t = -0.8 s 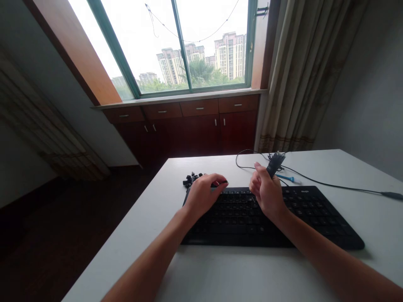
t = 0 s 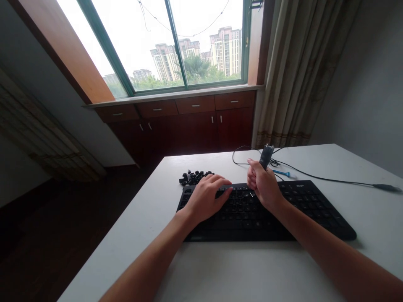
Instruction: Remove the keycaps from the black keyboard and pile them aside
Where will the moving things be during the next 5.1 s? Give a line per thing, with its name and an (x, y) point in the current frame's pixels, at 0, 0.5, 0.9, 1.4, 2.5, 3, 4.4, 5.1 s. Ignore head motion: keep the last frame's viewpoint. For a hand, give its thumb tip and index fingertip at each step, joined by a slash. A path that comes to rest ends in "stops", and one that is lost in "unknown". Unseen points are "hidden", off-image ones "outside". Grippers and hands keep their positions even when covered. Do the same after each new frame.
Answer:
dark keycap puller with brush end: (264, 160) (264, 162) (261, 162) (254, 163) (259, 170) (272, 162) (268, 155) (274, 155)
left hand: (231, 189)/(232, 186) (245, 205)/(249, 201) (245, 206)/(251, 201) (244, 203)/(251, 200) (269, 206)/(251, 171) (249, 205)/(248, 200) (222, 180)/(225, 177) (249, 250)/(254, 188)
right hand: (247, 159)/(256, 176) (250, 157)/(257, 176) (247, 158)/(256, 177) (241, 162)/(249, 181) (245, 165)/(249, 186) (257, 155)/(262, 174) (254, 152)/(260, 168) (267, 155)/(267, 163)

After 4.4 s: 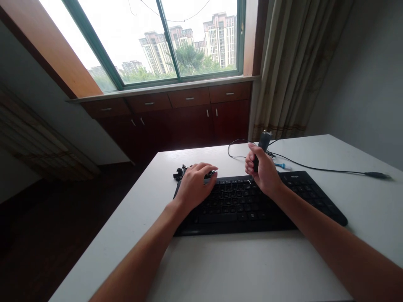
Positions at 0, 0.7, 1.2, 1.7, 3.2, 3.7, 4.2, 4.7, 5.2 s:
dark keycap puller with brush end: (263, 145) (269, 145) (273, 151) (244, 145) (239, 168) (255, 169) (265, 158) (262, 159) (264, 155)
left hand: (217, 173)/(220, 170) (244, 240)/(249, 179) (238, 245)/(245, 179) (256, 206)/(243, 178) (248, 203)/(239, 167) (248, 200)/(245, 167) (239, 195)/(239, 190) (209, 171)/(212, 170) (199, 169)/(202, 170)
right hand: (249, 143)/(254, 159) (262, 145)/(262, 154) (260, 145)/(264, 161) (234, 144)/(242, 161) (225, 168)/(236, 182) (236, 165)/(243, 184) (245, 157)/(253, 175) (242, 157)/(252, 174) (244, 154)/(255, 172)

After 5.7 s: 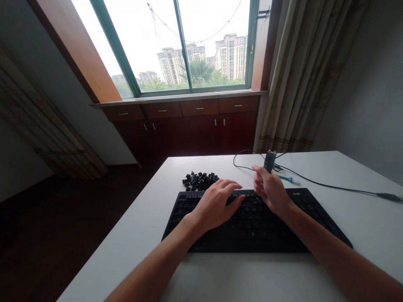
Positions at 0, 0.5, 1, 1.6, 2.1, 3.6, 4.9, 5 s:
dark keycap puller with brush end: (269, 164) (263, 168) (263, 177) (274, 173) (280, 169) (258, 171) (267, 176) (272, 173)
left hand: (243, 197)/(244, 190) (260, 215)/(261, 210) (259, 208)/(254, 176) (260, 207)/(253, 175) (258, 222)/(249, 209) (235, 192)/(240, 187) (255, 221)/(253, 182) (253, 222)/(250, 191)
right hand: (252, 166)/(265, 181) (248, 170)/(260, 185) (249, 174)/(258, 193) (256, 170)/(262, 191) (262, 164)/(270, 183) (243, 173)/(256, 188) (249, 173)/(256, 194) (252, 170)/(260, 190)

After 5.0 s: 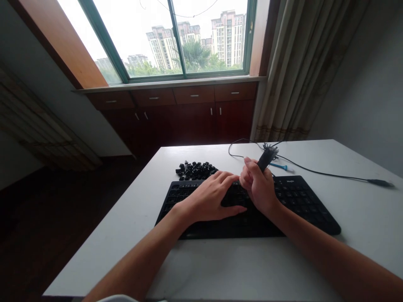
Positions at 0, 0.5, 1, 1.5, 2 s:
dark keycap puller with brush end: (265, 161) (268, 156) (256, 156) (249, 161) (254, 169)
left hand: (245, 210)/(243, 180) (224, 180)/(224, 178) (231, 182)/(233, 176) (250, 205)/(244, 172) (250, 201)/(251, 180)
right hand: (245, 158)/(253, 178) (249, 154)/(259, 173) (239, 160)/(252, 174) (235, 165)/(246, 178) (237, 170)/(248, 189)

